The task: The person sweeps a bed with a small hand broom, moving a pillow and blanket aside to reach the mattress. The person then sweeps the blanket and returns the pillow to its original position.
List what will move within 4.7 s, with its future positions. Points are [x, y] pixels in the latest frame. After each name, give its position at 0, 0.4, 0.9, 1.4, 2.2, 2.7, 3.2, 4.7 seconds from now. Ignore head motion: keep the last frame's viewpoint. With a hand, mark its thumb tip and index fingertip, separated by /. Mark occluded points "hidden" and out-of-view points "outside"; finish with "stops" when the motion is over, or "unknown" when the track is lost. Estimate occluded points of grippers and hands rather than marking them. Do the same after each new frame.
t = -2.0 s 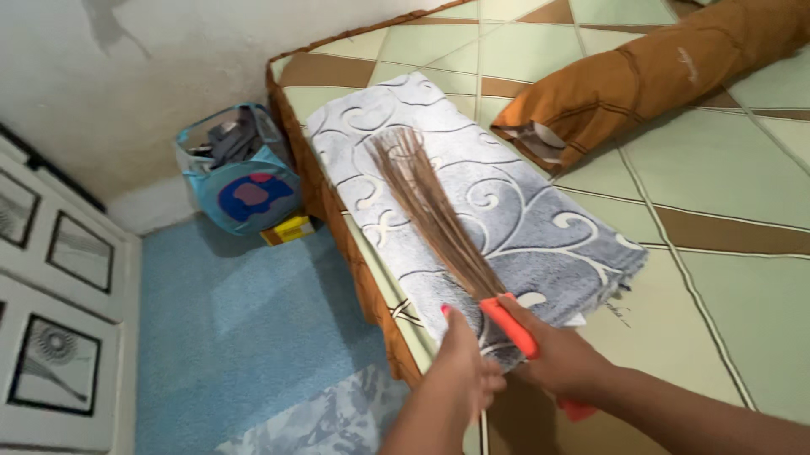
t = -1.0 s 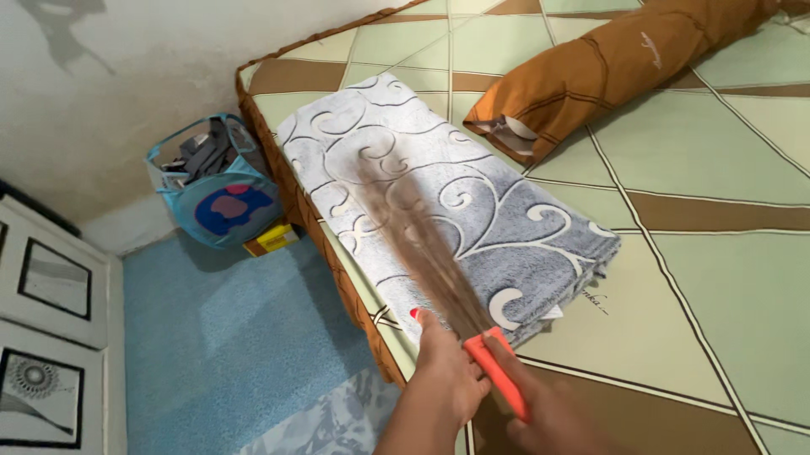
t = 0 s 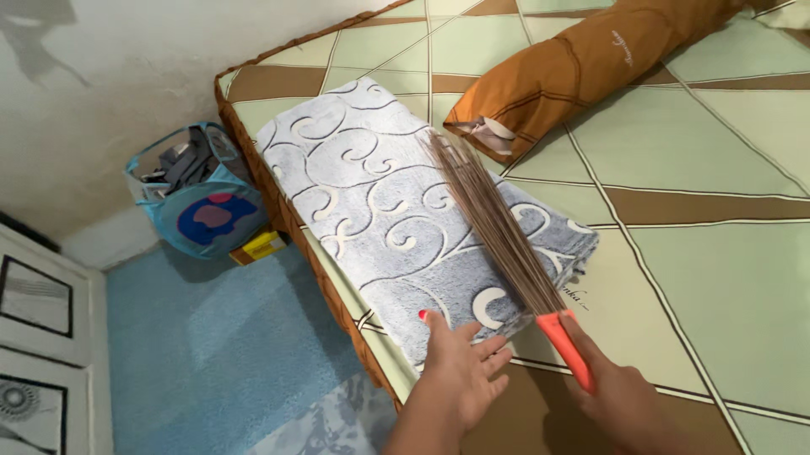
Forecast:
stick hand broom with orange handle: [521, 272] [454, 298] [435, 314] [435, 267] [295, 121] [327, 175] [377, 196] [382, 202]
left hand: [430, 313]/[476, 327] [417, 321]/[464, 337] [393, 349]/[436, 366] [380, 333]/[428, 341] [323, 219]/[374, 214] [312, 263]/[340, 273] [336, 218]/[363, 231] [325, 192]/[358, 218]
right hand: [570, 387]/[573, 319] [569, 424]/[535, 355] [557, 433]/[510, 362] [507, 395]/[484, 307] [361, 245]/[342, 164] [383, 277]/[365, 220] [419, 270]/[410, 220] [408, 253]/[411, 202]

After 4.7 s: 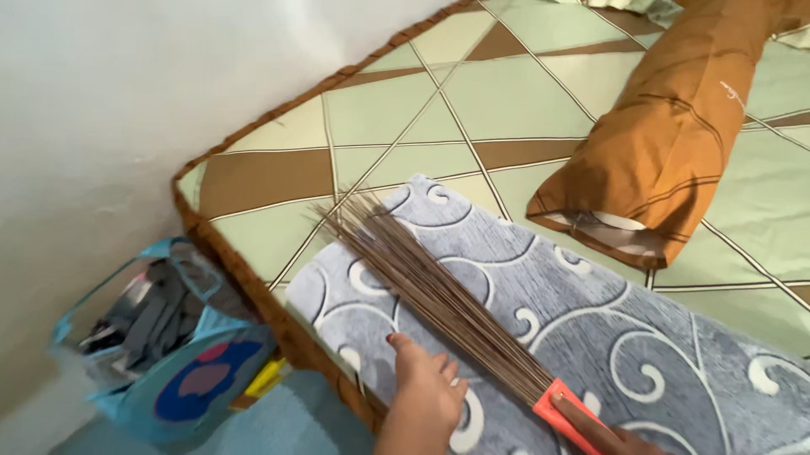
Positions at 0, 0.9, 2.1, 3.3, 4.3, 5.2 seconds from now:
stick hand broom with orange handle: [487, 348] [520, 173] [417, 206] [390, 233] [365, 196] [422, 146]
left hand: [391, 339]/[433, 357] [470, 222]/[501, 232] [381, 250]/[426, 259] [345, 262]/[396, 243] [305, 240]/[363, 233] [374, 183]/[434, 188]
right hand: [560, 432]/[541, 348] [515, 243]/[520, 207] [511, 264]/[471, 235] [496, 263]/[445, 243] [455, 254]/[417, 218] [446, 207]/[443, 175]

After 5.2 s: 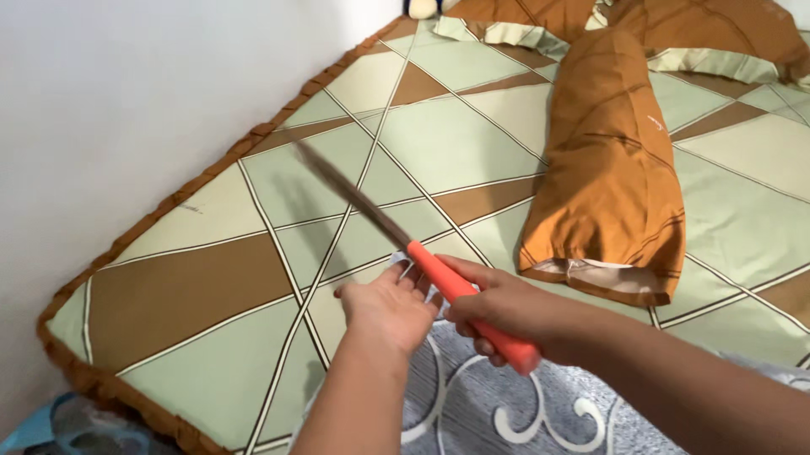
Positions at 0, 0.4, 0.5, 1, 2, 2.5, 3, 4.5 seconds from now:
stick hand broom with orange handle: [397, 236] [383, 214] [316, 250] [392, 168] [377, 259] [506, 212] [378, 289] [360, 175]
left hand: [339, 277]/[406, 262] [301, 268]/[365, 272] [281, 263]/[342, 270] [270, 221]/[341, 231] [380, 335]/[381, 318] [359, 303]/[394, 293] [337, 328]/[372, 301] [256, 236]/[305, 247]
right hand: [447, 313]/[425, 261] [388, 273]/[391, 246] [380, 302]/[357, 271] [397, 217]/[408, 198] [438, 313]/[412, 276] [522, 283]/[518, 245] [499, 363]/[450, 304] [429, 206]/[420, 196]

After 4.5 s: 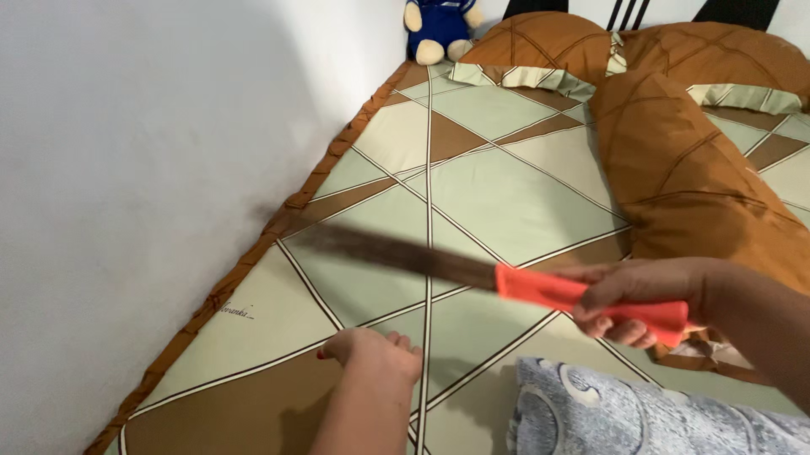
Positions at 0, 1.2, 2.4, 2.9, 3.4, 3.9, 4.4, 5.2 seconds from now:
stick hand broom with orange handle: [462, 270] outside outside outside outside outside hidden outside
left hand: [327, 344]/[375, 344] outside outside outside outside outside outside outside
right hand: [574, 315]/[532, 289] outside unknown

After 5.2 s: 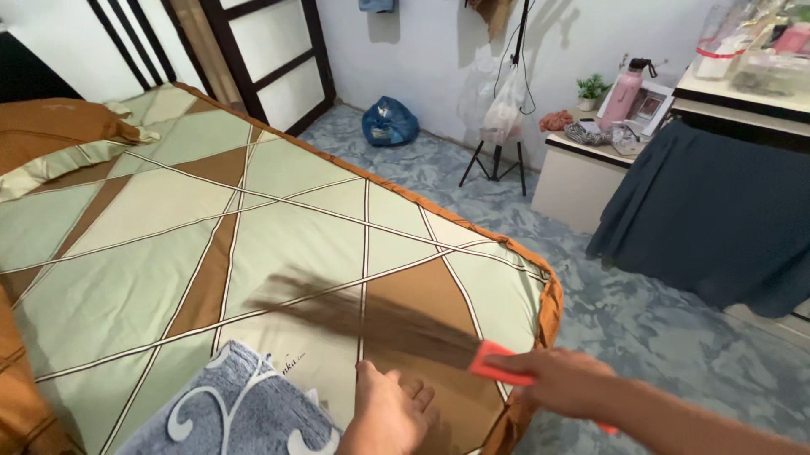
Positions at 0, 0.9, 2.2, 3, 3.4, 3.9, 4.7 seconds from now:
stick hand broom with orange handle: [430, 341] [367, 303] [257, 227] [348, 178] [330, 291] [532, 246] [598, 250]
left hand: [360, 361]/[397, 372] [313, 346]/[351, 343] [278, 304]/[303, 299] [289, 283]/[345, 274] [293, 310]/[365, 299] [345, 331]/[408, 331] [511, 285]/[549, 300]
right hand: [509, 398]/[489, 360] [449, 329]/[417, 313] [325, 269]/[317, 241] [395, 230]/[394, 203] [403, 326]/[383, 296] [554, 331]/[562, 293] [682, 305]/[658, 273]

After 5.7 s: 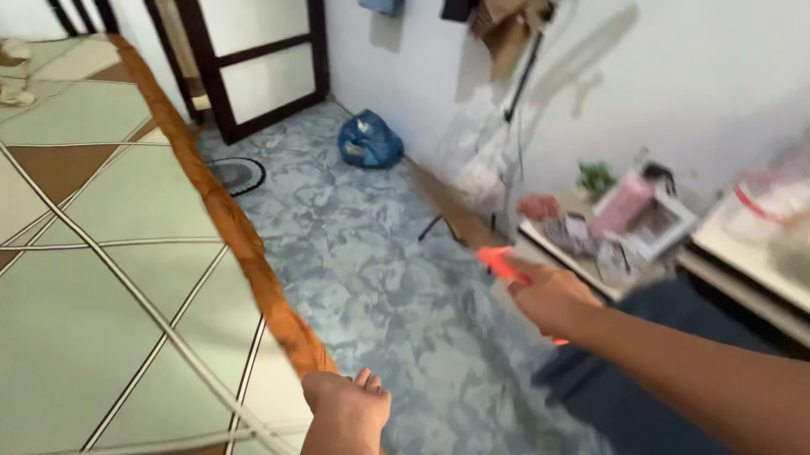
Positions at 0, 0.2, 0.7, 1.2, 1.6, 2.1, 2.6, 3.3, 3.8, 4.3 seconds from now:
stick hand broom with orange handle: [471, 234] [381, 189] [121, 342] [246, 165] [104, 207] [22, 251] [207, 149] [33, 218] [28, 148] [182, 112]
left hand: [311, 389]/[347, 397] [300, 311]/[339, 327] [172, 350]/[207, 330] [208, 290]/[236, 292] [124, 242]/[164, 238] [34, 292]/[86, 282] [102, 222]/[156, 220] [5, 286]/[58, 269] [42, 237]/[90, 224] [75, 219]/[112, 210]
right hand: [507, 288]/[497, 257] [434, 233]/[427, 211] [267, 323]/[227, 310] [274, 183]/[274, 192] [209, 201]/[182, 191] [148, 223]/[113, 229] [252, 159]/[244, 147] [135, 194]/[117, 193] [116, 160]/[95, 146] [207, 132]/[201, 125]

